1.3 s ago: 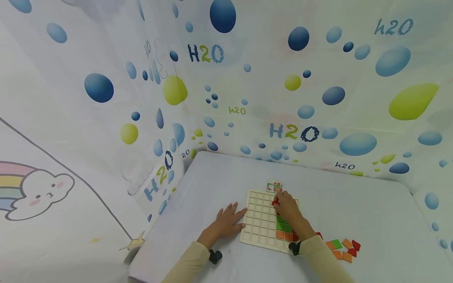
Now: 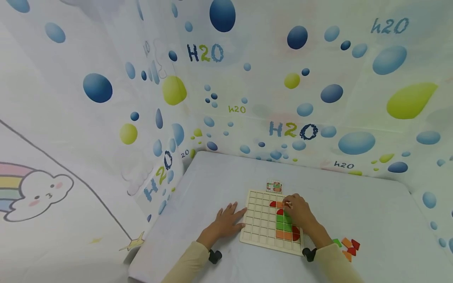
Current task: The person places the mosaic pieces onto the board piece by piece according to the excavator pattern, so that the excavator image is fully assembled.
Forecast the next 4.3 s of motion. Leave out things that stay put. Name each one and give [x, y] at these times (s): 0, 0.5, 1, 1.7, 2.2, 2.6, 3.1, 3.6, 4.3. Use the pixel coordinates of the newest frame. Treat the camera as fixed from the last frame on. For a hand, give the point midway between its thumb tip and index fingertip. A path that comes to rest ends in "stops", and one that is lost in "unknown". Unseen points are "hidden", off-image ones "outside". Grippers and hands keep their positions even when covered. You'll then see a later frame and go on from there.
orange square tile: [307, 229] [307, 229] [306, 228] [306, 224] [307, 221] [315, 213] [291, 205] [273, 210] [272, 210]
right hand: [278, 205] [308, 220] [304, 229] [300, 224] [301, 221] [310, 213] [285, 203] [267, 212] [266, 213]

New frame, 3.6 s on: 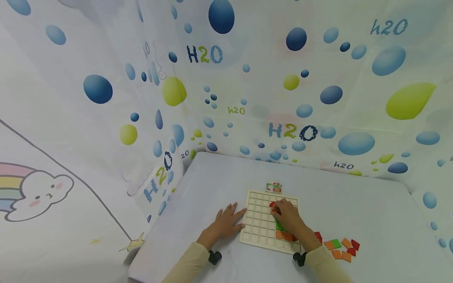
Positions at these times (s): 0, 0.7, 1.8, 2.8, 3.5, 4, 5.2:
orange square tile: [329, 245] [329, 245] [329, 246] [323, 237] [328, 229] [323, 213] [272, 217]
right hand: [267, 213] [266, 213] [329, 247] [317, 236] [323, 228] [318, 214] [266, 216]

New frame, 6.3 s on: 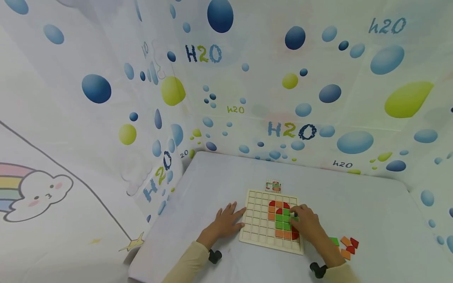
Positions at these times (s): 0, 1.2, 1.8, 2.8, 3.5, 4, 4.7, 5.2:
red quarter-circle tile: hidden [313, 226] [313, 224] [304, 206] [272, 222] stops
right hand: [284, 217] [306, 226] [307, 225] [298, 207] [267, 224] [265, 227] [264, 227] [283, 227]

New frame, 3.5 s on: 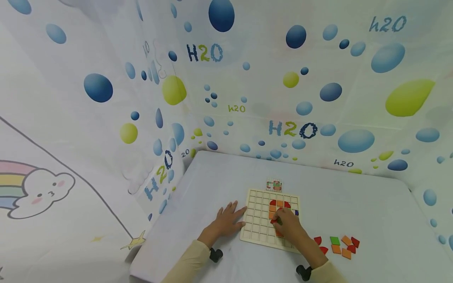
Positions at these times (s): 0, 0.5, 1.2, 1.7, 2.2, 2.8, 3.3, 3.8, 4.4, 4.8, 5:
red quarter-circle tile: [318, 240] [318, 240] [318, 240] [318, 240] [318, 241] [315, 237] [312, 235] [313, 234] [314, 224] [293, 222] [280, 225]
right hand: [268, 223] [266, 226] [265, 226] [284, 226] [311, 244] [308, 239] [306, 236] [306, 236] [307, 226] [286, 223] [272, 226]

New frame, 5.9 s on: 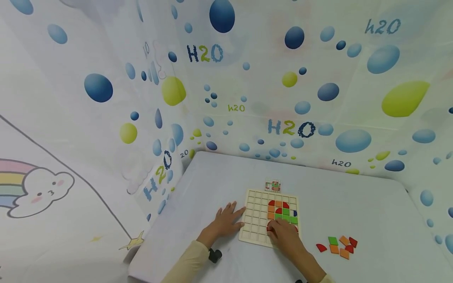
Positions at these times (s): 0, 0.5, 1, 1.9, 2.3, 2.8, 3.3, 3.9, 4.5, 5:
green square tile: [333, 241] [333, 241] [333, 241] [333, 240] [328, 235] [329, 233] [324, 223] [303, 205] [268, 207] [264, 208]
right hand: [262, 233] [264, 233] [264, 233] [324, 240] [322, 236] [324, 234] [319, 222] [298, 205] [262, 207] [258, 210]

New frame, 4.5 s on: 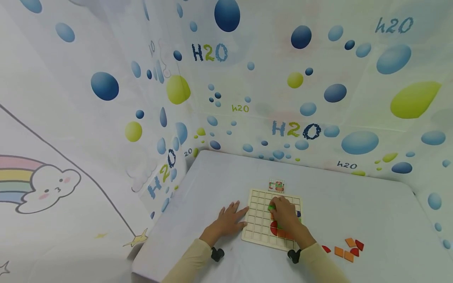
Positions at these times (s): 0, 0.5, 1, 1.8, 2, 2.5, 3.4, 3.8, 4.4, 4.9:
orange square tile: [350, 242] [350, 242] [350, 242] [350, 241] [348, 238] [338, 230] [308, 205] [283, 203] [261, 206] [260, 207]
right hand: [265, 208] [261, 210] [267, 212] [345, 241] [342, 241] [333, 230] [303, 205] [278, 202] [253, 206] [254, 209]

